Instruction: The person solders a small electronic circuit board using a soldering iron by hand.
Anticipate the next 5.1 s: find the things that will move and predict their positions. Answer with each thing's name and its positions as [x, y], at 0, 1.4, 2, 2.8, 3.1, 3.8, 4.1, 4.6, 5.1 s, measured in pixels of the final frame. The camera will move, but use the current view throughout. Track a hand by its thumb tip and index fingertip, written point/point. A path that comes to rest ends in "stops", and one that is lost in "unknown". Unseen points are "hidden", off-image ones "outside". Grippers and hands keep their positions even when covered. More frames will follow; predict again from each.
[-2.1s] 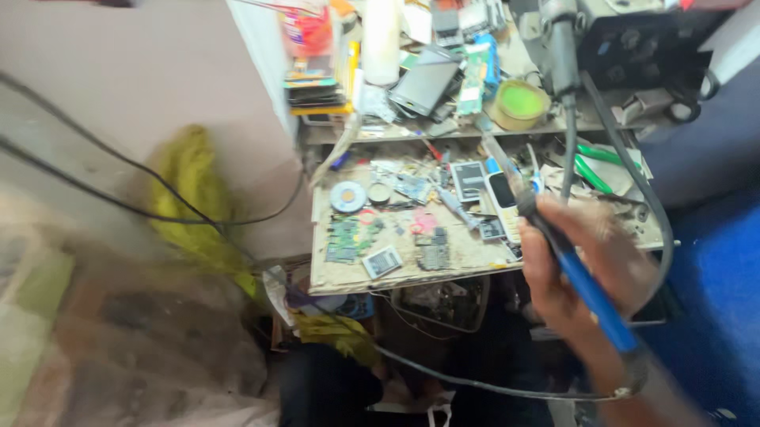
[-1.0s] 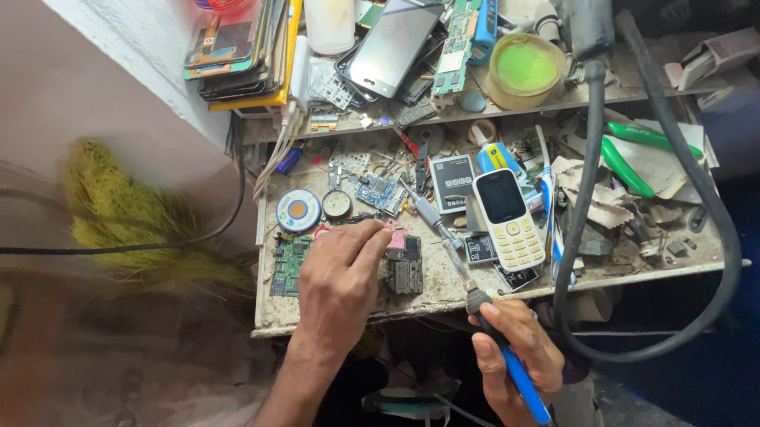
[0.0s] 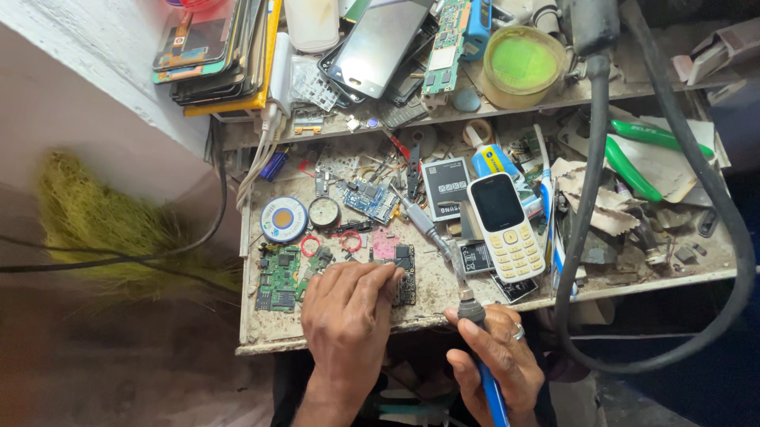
left hand: [399, 275]/[390, 267] [408, 284]/[400, 280] stops

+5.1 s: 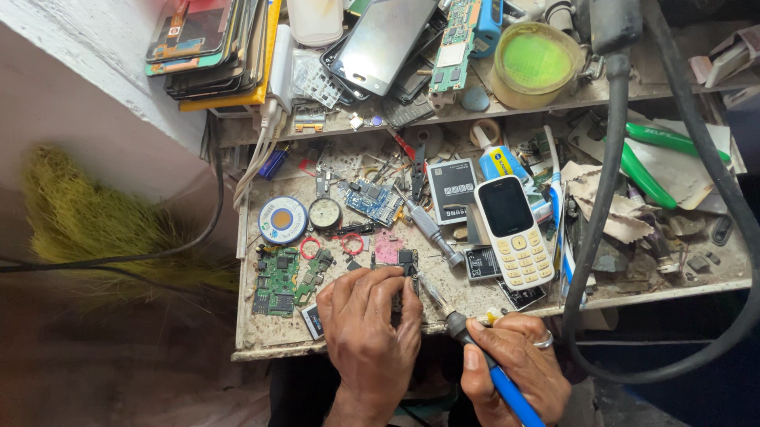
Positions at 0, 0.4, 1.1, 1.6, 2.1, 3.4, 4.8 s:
right hand: [467, 346]/[476, 324] [473, 347]/[478, 325] [467, 347]/[477, 323] [468, 348]/[474, 329] [468, 351]/[469, 339] [464, 350]/[459, 356] [471, 349]/[473, 336]

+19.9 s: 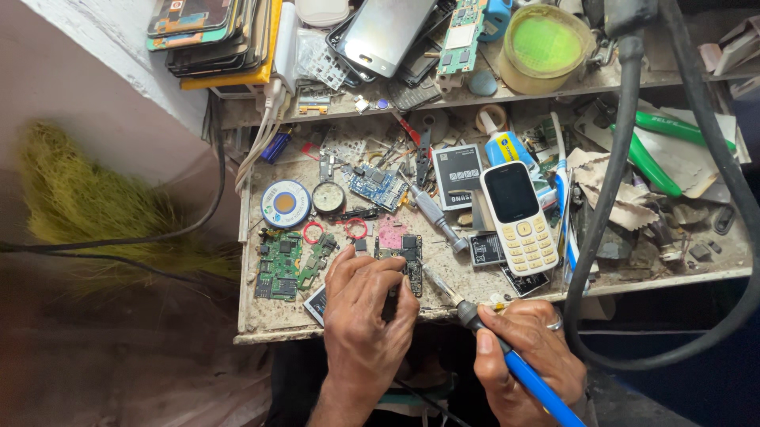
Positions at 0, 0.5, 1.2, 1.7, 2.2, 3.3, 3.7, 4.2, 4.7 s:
left hand: [405, 283]/[401, 274] [404, 283]/[401, 274] [404, 284]/[398, 278] [402, 284]/[396, 278] [404, 283]/[398, 276] [404, 283]/[399, 276] [401, 280]/[394, 277] [413, 292]/[408, 288] [397, 287]/[388, 283]
right hand: [480, 328]/[485, 308] [479, 330]/[484, 310] [479, 327]/[486, 305] [481, 327]/[488, 304] [478, 325]/[485, 301] [481, 323]/[487, 302] [486, 324]/[492, 303] [491, 323]/[496, 300] [478, 336]/[495, 296]

